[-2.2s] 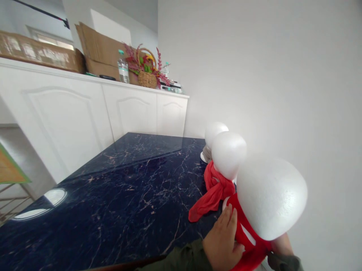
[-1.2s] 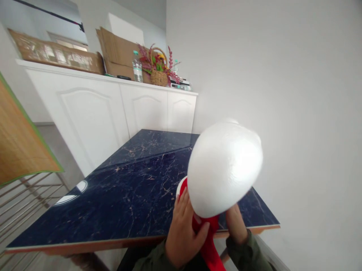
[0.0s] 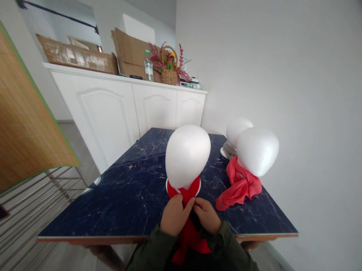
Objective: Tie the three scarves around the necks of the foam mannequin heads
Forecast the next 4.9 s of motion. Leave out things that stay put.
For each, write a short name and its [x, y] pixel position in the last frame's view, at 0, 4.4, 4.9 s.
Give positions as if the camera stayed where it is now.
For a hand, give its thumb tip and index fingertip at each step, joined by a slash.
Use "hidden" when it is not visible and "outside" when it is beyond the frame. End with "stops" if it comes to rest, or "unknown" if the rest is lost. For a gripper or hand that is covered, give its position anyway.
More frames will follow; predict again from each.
white foam mannequin head: [187, 158] [187, 158] [172, 159]
bright red scarf: [188, 215] [136, 172] [128, 206]
left hand: [189, 199]/[186, 205] [152, 154]/[151, 148] [145, 169]/[149, 162]

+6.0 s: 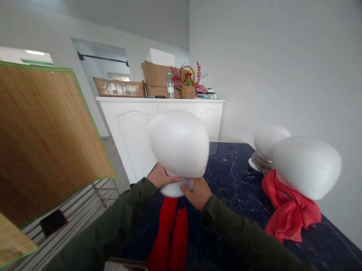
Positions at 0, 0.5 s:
white foam mannequin head: [179, 149] [155, 153]
left hand: [180, 179]/[176, 163] [156, 169]/[150, 158]
right hand: [181, 187]/[184, 174] [159, 179]/[162, 165]

